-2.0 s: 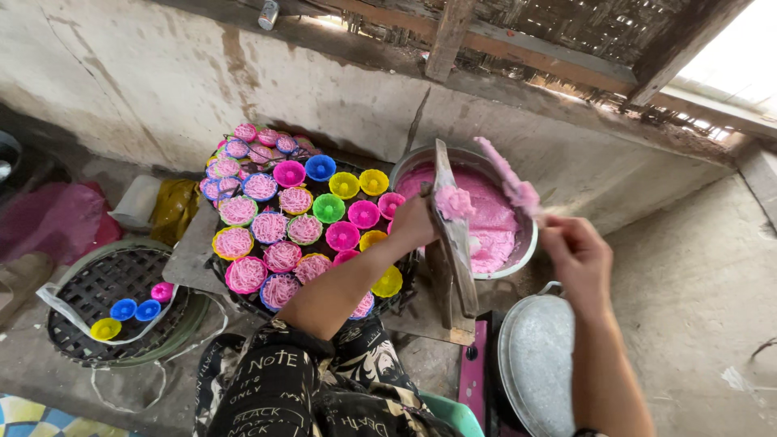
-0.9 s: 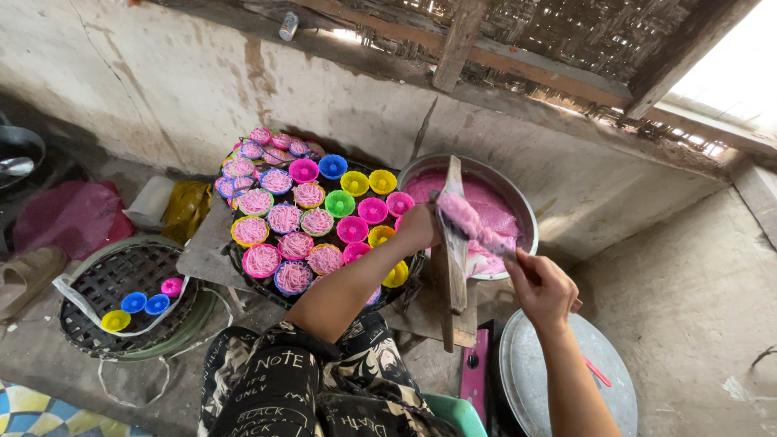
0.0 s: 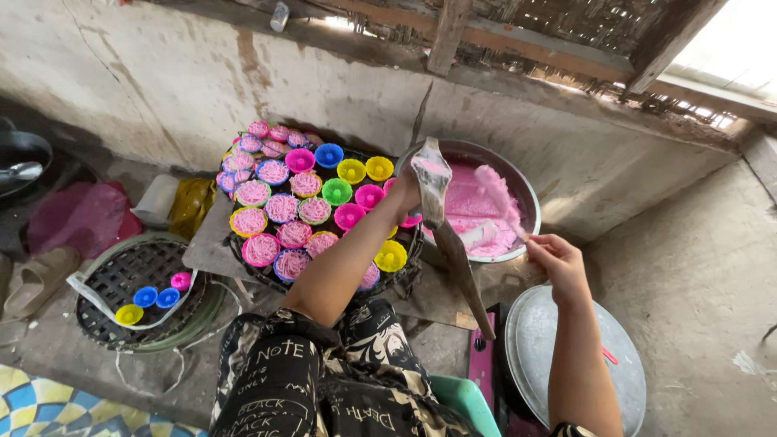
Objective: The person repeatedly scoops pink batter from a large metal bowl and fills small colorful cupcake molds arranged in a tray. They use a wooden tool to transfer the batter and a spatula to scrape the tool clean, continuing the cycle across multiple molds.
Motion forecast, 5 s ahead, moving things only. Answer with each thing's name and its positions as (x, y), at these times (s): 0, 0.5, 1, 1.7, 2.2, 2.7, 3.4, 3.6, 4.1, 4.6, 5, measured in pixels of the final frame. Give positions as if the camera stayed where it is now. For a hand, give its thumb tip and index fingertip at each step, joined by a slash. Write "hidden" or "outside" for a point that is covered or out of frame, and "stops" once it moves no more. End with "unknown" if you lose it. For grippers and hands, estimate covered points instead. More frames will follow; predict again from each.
wooden press half with metal barrel: (431, 176) (396, 136) (418, 162) (383, 245) (378, 244) (368, 225) (400, 227) (387, 227) (395, 224) (387, 223) (379, 201)
wooden press handle with white plunger: (452, 249) (480, 232) (537, 218) (463, 245) (418, 232) (426, 191) (436, 206) (420, 211) (424, 213) (414, 214) (405, 185)
metal spatula with wooden handle: (515, 225) (509, 252) stops
left hand: (445, 174)/(449, 165) (425, 162)/(429, 144) (434, 175)/(455, 142) (378, 264)/(379, 239) (378, 266)/(380, 231) (309, 137)/(358, 72) (338, 122)/(372, 123) (319, 125)/(351, 127) (327, 127)/(353, 133) (317, 127)/(342, 139) (285, 88)/(339, 79)
right hand: (529, 242)/(526, 237) (519, 221)/(455, 222) (587, 232)/(500, 217) (438, 290)/(481, 221) (394, 294)/(430, 223) (486, 261)/(411, 270) (475, 240)/(442, 260) (461, 245)/(433, 261) (465, 249)/(450, 271) (447, 246)/(439, 256) (458, 218)/(430, 255)

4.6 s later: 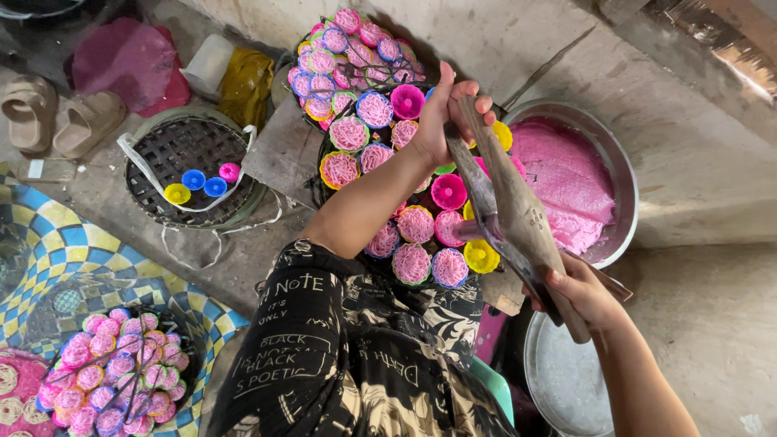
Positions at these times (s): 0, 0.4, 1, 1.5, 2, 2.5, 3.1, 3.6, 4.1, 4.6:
wooden press half with metal barrel: (488, 216) (492, 193) (473, 182) (480, 188) (478, 184) (491, 159) (524, 249) (469, 248) (439, 190) (379, 189)
wooden press handle with white plunger: (524, 218) (532, 188) (501, 175) (501, 181) (497, 181) (517, 158) (568, 201) (634, 353) (573, 236) (503, 227)
metal spatula with wooden handle: (597, 274) (597, 274) (597, 274) (597, 274) (597, 274) (597, 274) (597, 274) (597, 274) (597, 274) (574, 251)
left hand: (440, 66)/(468, 95) (426, 6)/(504, 16) (410, 23)/(461, 34) (414, 29)/(461, 45) (413, 29)/(459, 51) (453, 50)/(491, 48) (515, 249)/(533, 228) (448, 260)/(452, 234) (492, 209)/(506, 178) (414, 217)/(421, 180)
right hand: (554, 274)/(526, 264) (578, 246)/(520, 263) (535, 214)/(515, 240) (532, 220)/(522, 244) (526, 221)/(519, 241) (525, 218)/(505, 225) (544, 205)/(597, 161) (671, 310)/(748, 264) (578, 265)/(604, 239) (583, 259)/(583, 261)

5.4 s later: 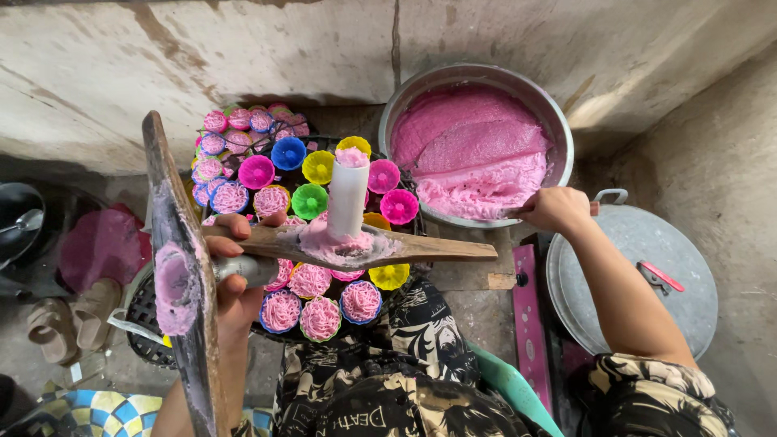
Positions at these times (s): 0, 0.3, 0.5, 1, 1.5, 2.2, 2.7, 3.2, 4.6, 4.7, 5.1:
wooden press half with metal barrel: (180, 285) (154, 311) (138, 328) (167, 313) (432, 257) (424, 248) (448, 269) (424, 235) (404, 221) (402, 212) (424, 220)
wooden press handle with white plunger: (347, 246) (328, 257) (314, 269) (335, 265) (457, 282) (426, 311) (444, 328) (430, 292) (443, 294) (450, 283) (461, 290)
metal spatula with wooden handle: (522, 211) (491, 201) (487, 203) (513, 216) (573, 210) (514, 303) (561, 282) (547, 298) (583, 257) (527, 267) (527, 283)
left hand: (238, 289)/(235, 253) (216, 310)/(212, 272) (202, 322)/(196, 284) (231, 309)/(228, 273) (430, 271)/(426, 242) (414, 261)/(408, 243) (438, 280)/(431, 258) (413, 247)/(412, 237) (411, 234)/(401, 202) (418, 235)/(399, 189) (430, 236)/(422, 212)
right hand: (513, 218)/(523, 214) (496, 200)/(500, 201) (492, 205)/(493, 201) (523, 221)/(530, 214) (621, 233)/(586, 222) (557, 330)/(519, 298) (580, 313)/(588, 278) (569, 308)/(577, 294) (613, 280)/(628, 253) (557, 291)/(559, 264) (552, 304)/(558, 279)

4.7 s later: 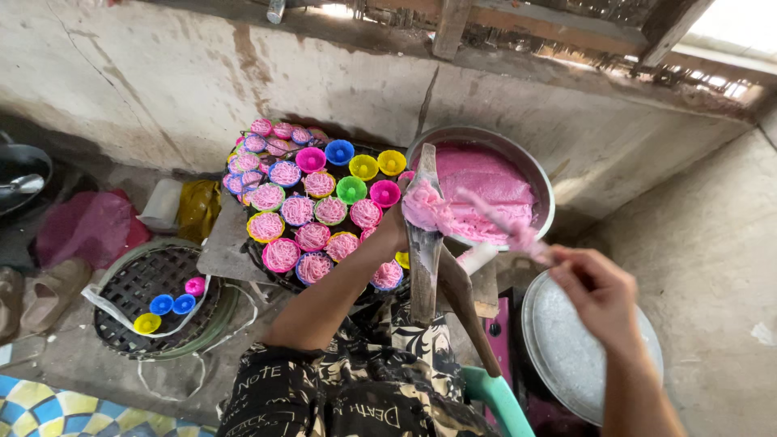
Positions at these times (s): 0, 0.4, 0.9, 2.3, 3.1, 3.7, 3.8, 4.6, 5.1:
wooden press half with metal barrel: (424, 212) (436, 228) (442, 225) (434, 221) (409, 187) (322, 158) (327, 171) (406, 229) (411, 186)
wooden press handle with white plunger: (454, 279) (458, 294) (468, 303) (457, 291) (448, 245) (430, 223) (417, 257) (464, 217) (458, 174)
metal spatula with wooden handle: (531, 245) (524, 271) (511, 271) (515, 243) (548, 262) (523, 247) stops
left hand: (435, 231)/(423, 195) (439, 242)/(434, 223) (439, 231)/(436, 219) (446, 238)/(454, 224) (424, 203)/(423, 191) (369, 181)/(363, 169) (357, 183)/(368, 178) (406, 249)/(405, 228) (419, 218)/(425, 185)
right hand: (552, 266)/(554, 246) (543, 290)/(548, 272) (523, 285)/(530, 269) (529, 263)/(534, 251) (566, 281)/(570, 267) (498, 219)/(449, 221) (485, 246)/(398, 262) (453, 275)/(477, 203) (494, 233)/(440, 238)

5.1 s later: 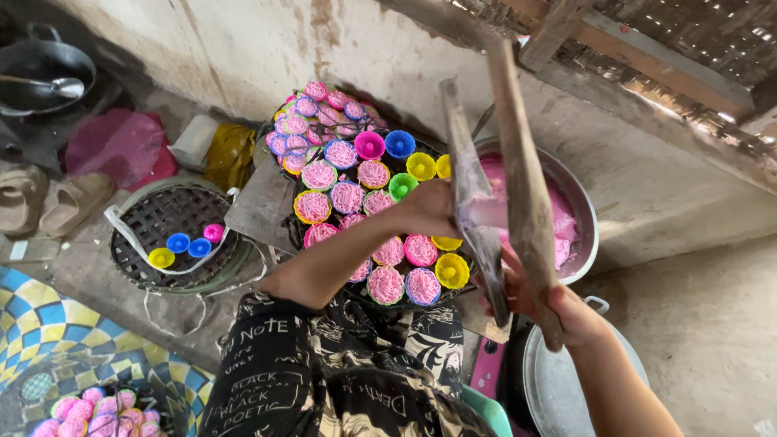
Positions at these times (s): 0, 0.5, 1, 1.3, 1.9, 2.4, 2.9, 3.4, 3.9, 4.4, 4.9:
wooden press half with metal barrel: (471, 206) (509, 241) (484, 230) (468, 219) (462, 215) (464, 221) (489, 260) (477, 255) (473, 260) (470, 267) (517, 238)
wooden press handle with white plunger: (531, 212) (583, 224) (525, 221) (504, 212) (493, 212) (495, 220) (522, 256) (502, 251) (495, 257) (491, 265) (539, 239)
left hand: (468, 240)/(481, 206) (512, 132)/(548, 76) (425, 103)/(463, 109) (406, 92)/(441, 101) (400, 93)/(434, 106) (402, 82)/(447, 98) (434, 122)/(488, 121) (420, 121)/(466, 126) (419, 125)/(464, 137) (415, 129)/(458, 147) (496, 191)/(523, 169)
right hand: (560, 291)/(486, 268) (632, 296)/(533, 299) (562, 263)/(521, 270) (537, 255)/(509, 271) (522, 257)/(506, 253) (528, 267)/(502, 271) (564, 303)/(534, 324) (537, 297)/(522, 321) (532, 306)/(520, 322) (524, 317)/(511, 327) (547, 302)/(521, 303)

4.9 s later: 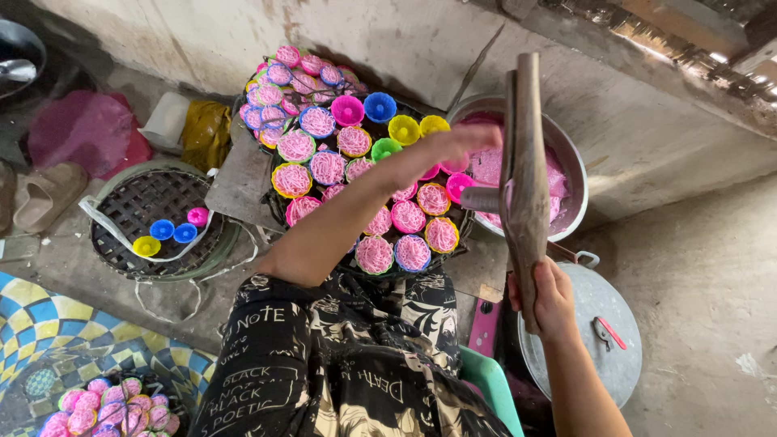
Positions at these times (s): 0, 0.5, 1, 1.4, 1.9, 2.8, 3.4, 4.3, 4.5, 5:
wooden press half with metal barrel: (507, 198) (532, 210) (437, 259) (361, 204) (290, 171) (351, 140) (420, 174) (442, 184) (440, 181) (497, 211)
wooden press handle with white plunger: (529, 198) (583, 194) (576, 322) (558, 245) (463, 236) (456, 194) (475, 221) (484, 225) (479, 228) (486, 270)
metal spatula with wooden handle: (559, 251) (559, 251) (559, 251) (559, 251) (559, 251) (558, 219) (538, 209) (533, 236) (548, 228) (598, 237)
left hand: (483, 149)/(511, 125) (512, 219)/(509, 208) (415, 257)/(419, 240) (379, 220)/(397, 184) (341, 196)/(341, 171) (400, 171)/(395, 147) (445, 205)/(452, 182) (460, 205)/(465, 183) (455, 204)/(460, 181) (485, 216)/(493, 199)
right hand: (539, 260)/(513, 263) (564, 193)/(615, 156) (603, 277)/(656, 221) (645, 267)/(654, 263) (529, 299)/(542, 268) (567, 223)/(566, 228) (544, 215)/(543, 220) (538, 239)/(541, 243) (554, 233)/(558, 231) (620, 246)/(610, 230)

